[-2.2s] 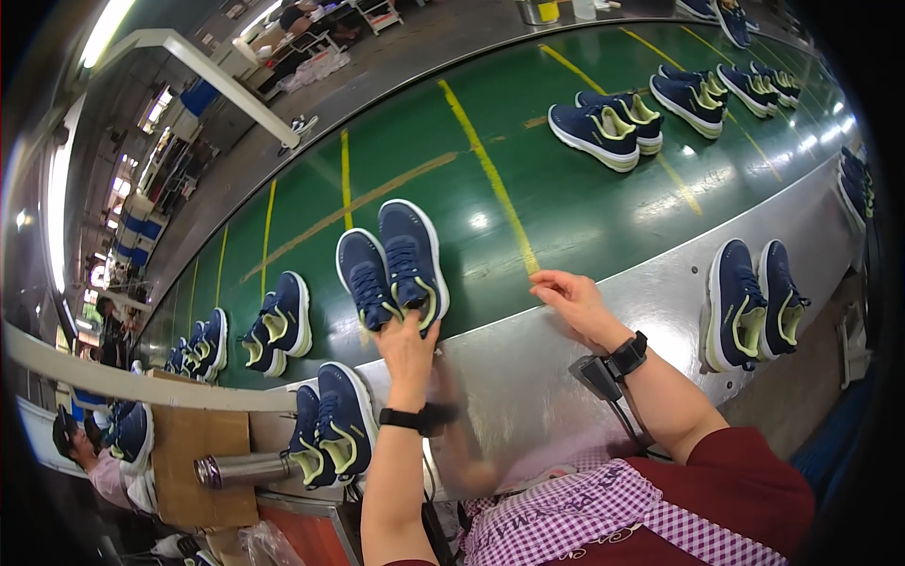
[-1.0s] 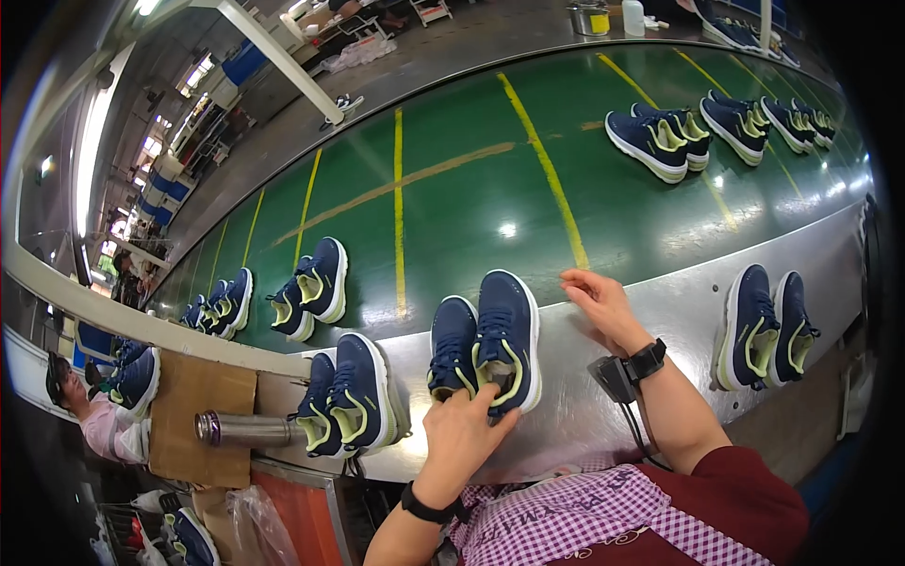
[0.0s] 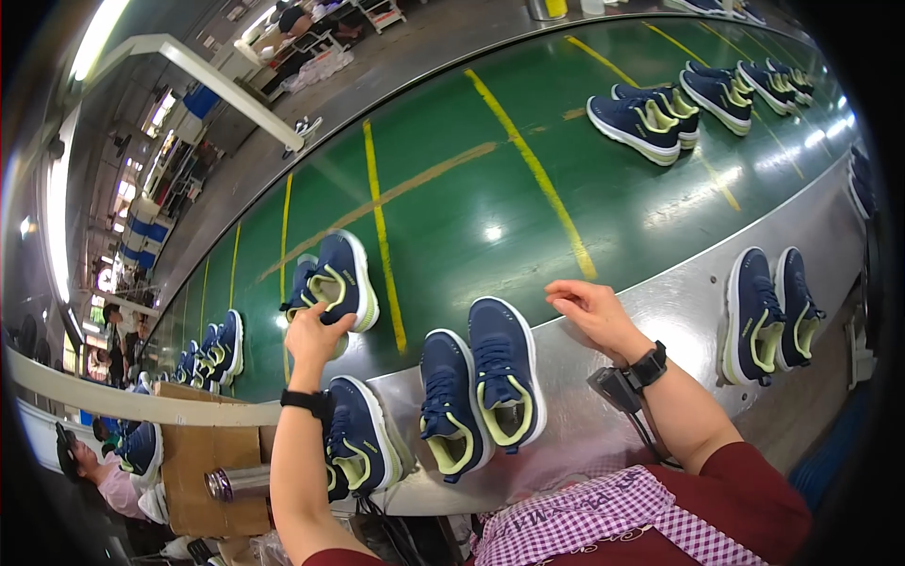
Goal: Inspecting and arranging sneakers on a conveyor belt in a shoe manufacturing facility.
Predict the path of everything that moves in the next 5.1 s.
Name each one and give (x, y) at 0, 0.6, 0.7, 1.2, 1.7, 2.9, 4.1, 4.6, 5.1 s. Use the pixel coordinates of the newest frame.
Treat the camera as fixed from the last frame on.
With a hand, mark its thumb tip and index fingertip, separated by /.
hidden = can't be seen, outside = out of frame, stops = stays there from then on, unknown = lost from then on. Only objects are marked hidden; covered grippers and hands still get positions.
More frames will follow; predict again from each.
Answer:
navy sneaker with lime lining (left foot): (304, 294) (529, 260) (557, 285) (595, 382) hidden (547, 442) stops
navy sneaker with lime lining (right foot): (344, 280) (594, 272) (611, 289) (634, 357) (617, 396) (448, 428) (421, 425) (431, 425) (440, 425)
left hand: (352, 319)/(326, 309) (562, 384)/(555, 360) (589, 399)/(579, 376) (607, 456)/(605, 420) (536, 430)/(574, 360) (413, 504)/(423, 400) (381, 492)/(408, 404) (371, 471)/(423, 416) (396, 487)/(424, 401)
right hand: (559, 300)/(553, 289) (651, 236)/(582, 219) (672, 233)/(608, 218) (674, 288)/(641, 286) (689, 320)/(625, 295) (518, 478)/(518, 473) (471, 527)/(454, 533) (490, 500)/(486, 494) (506, 483)/(509, 488)

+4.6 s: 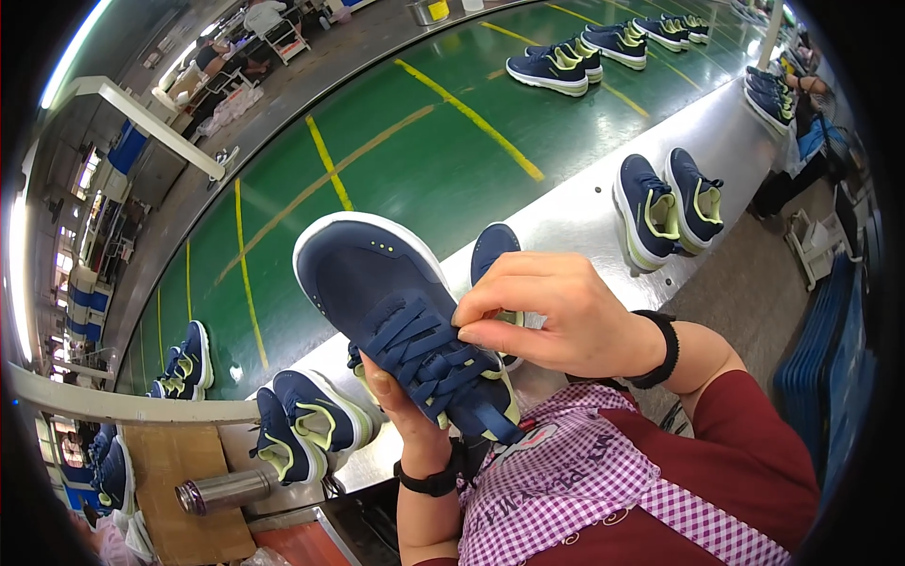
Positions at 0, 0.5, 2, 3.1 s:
navy sneaker with lime lining (right foot): (403, 323) (412, 316) (425, 308) (392, 327)
left hand: (357, 376)/(393, 321) (385, 369)/(391, 308) (409, 343)/(404, 300) (342, 370)/(380, 315)
right hand: (479, 333)/(472, 320) (487, 319)/(491, 311) (465, 336)/(443, 316) (491, 353)/(444, 340)

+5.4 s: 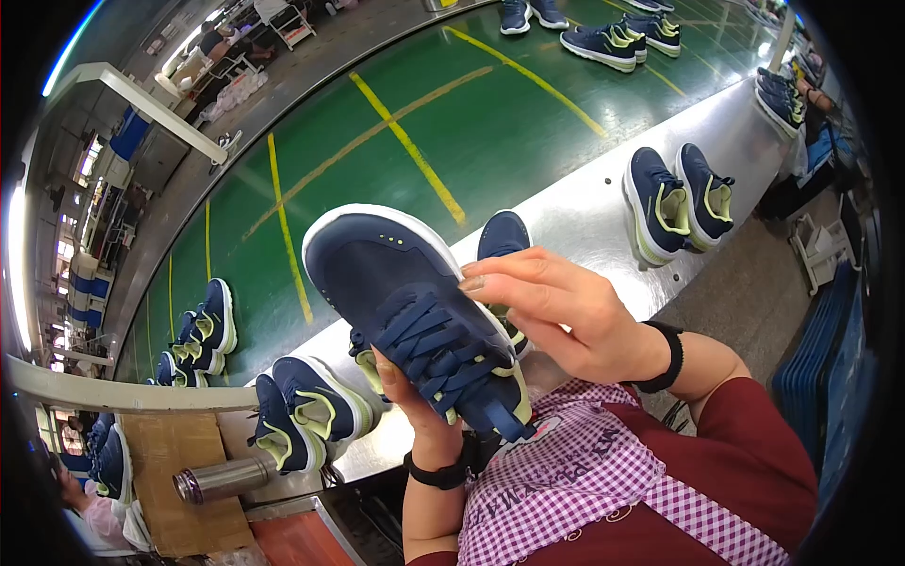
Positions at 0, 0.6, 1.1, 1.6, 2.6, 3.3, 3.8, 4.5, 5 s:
navy sneaker with lime lining (left foot): (363, 357) (363, 357) (363, 357) (363, 357) (375, 335) (371, 339) (364, 320) (362, 297) (335, 318)
navy sneaker with lime lining (right foot): hidden (422, 290) (422, 290) (422, 290) (422, 290) (422, 290) (415, 278) (439, 257) (455, 276)
navy sneaker with lime lining (left foot): (503, 248) (503, 248) (496, 281) (514, 262) (485, 126) (483, 82) stops
navy sneaker with lime lining (right foot): (413, 318) (556, 230) (557, 249) (565, 223) (514, 89) (514, 64) stops
left hand: (361, 361)/(411, 301) (489, 354)/(450, 292) (517, 371)/(509, 353) (550, 348)/(548, 328) (428, 389)/(370, 381) (420, 386)/(367, 377) (431, 383)/(399, 386) (445, 370)/(423, 372) (448, 383)/(405, 399)
right hand: (515, 326)/(472, 301) (587, 351)/(613, 327) (567, 350)/(574, 328) (589, 320)/(604, 297) (519, 172)/(527, 143) (444, 321)/(437, 283) (463, 359)/(456, 340) (485, 350)/(477, 314) (486, 371)/(469, 303)

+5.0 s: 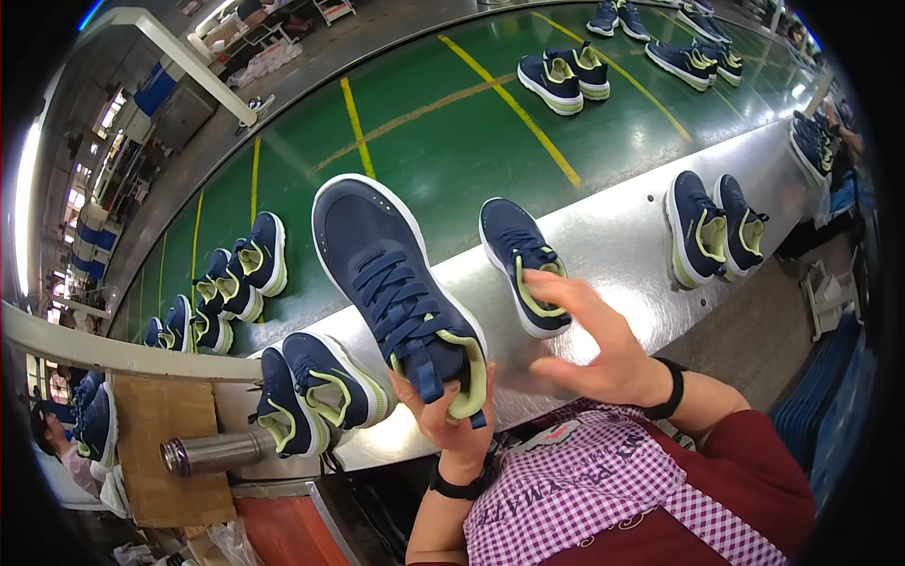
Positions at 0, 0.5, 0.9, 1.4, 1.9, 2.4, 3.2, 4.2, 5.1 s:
navy sneaker with lime lining (left foot): (396, 290) (425, 284) (427, 291) (419, 306) (415, 309) (407, 318) (406, 306) (415, 397) (446, 368)
left hand: (490, 373)/(449, 386) (441, 410)/(401, 365) (433, 383)/(416, 351) (409, 366)/(386, 350) (405, 373)/(388, 359) (386, 367)/(376, 366) (391, 396)/(395, 365) (425, 420)/(425, 410) (257, 305)/(237, 277)
right hand: (541, 364)/(541, 292) (479, 346)/(474, 250) (488, 355)/(485, 263) (491, 368)/(469, 281) (485, 367)/(467, 287) (476, 372)/(459, 295) (480, 367)/(458, 285) (478, 421)/(437, 383) (495, 382)/(466, 343)

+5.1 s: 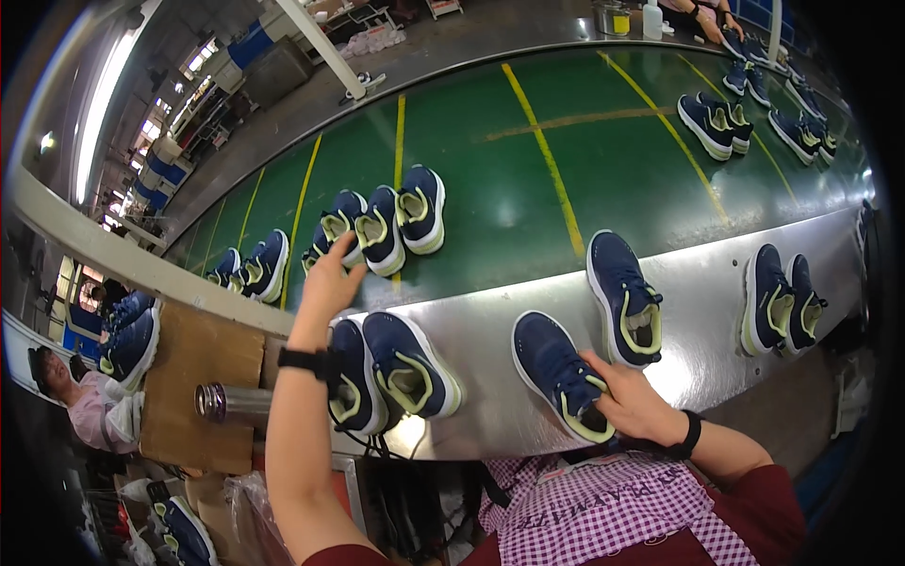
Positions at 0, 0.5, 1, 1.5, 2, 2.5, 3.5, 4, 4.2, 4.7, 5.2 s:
navy sneaker with lime lining (left foot): (560, 375) (560, 375) (557, 378) (563, 366) (564, 374) (560, 322) (563, 322) (555, 324) (559, 324) (547, 333) (552, 330)
pair of navy sneakers with lime lining: (334, 235) (336, 232) (271, 204) (245, 541) (286, 549) (353, 560) stops
left hand: (364, 271)/(347, 237) (362, 256)/(341, 245) (326, 255)/(300, 250) outside (297, 560)/(274, 563) (536, 428)/(497, 384) (570, 401)/(554, 359) (532, 365)/(526, 352) (534, 355)/(531, 351) (515, 362)/(508, 362) (516, 361)/(528, 336)
right hand: (600, 396)/(582, 355) (597, 394)/(582, 354) (596, 390)/(579, 353) (602, 372)/(583, 333) (606, 388)/(585, 346) (606, 374)/(613, 316) (602, 378)/(612, 316) (598, 383)/(610, 324) (599, 382)/(613, 326) (594, 388)/(603, 329) (590, 377)/(596, 316)

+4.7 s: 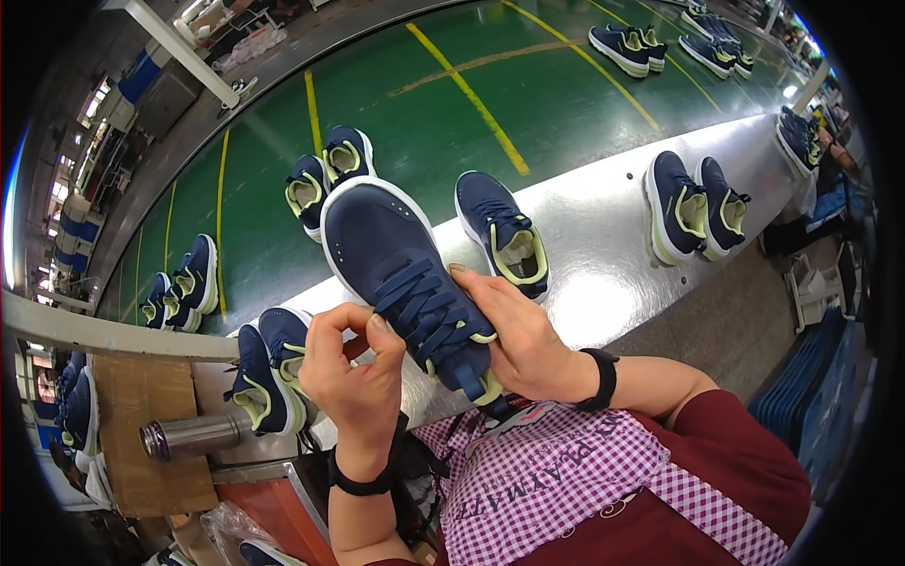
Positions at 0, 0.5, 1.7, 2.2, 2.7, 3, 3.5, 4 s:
navy sneaker with lime lining (left foot): (406, 283) (413, 275) (409, 269) (402, 290) (403, 306) (402, 281) (441, 303) (446, 283)
left hand: (379, 320)/(367, 322) (374, 319)/(373, 290) (407, 347)/(393, 334) (385, 356)/(376, 349) (384, 351)/(375, 339) (443, 363)/(407, 319) (442, 363)/(451, 328) (448, 293)/(451, 264)
right hand: (480, 331)/(463, 265) (467, 320)/(456, 253) (474, 313)/(461, 248) (464, 331)/(448, 268) (455, 342)/(439, 281) (464, 320)/(455, 258) (489, 347)/(466, 291) (529, 299)/(509, 273)

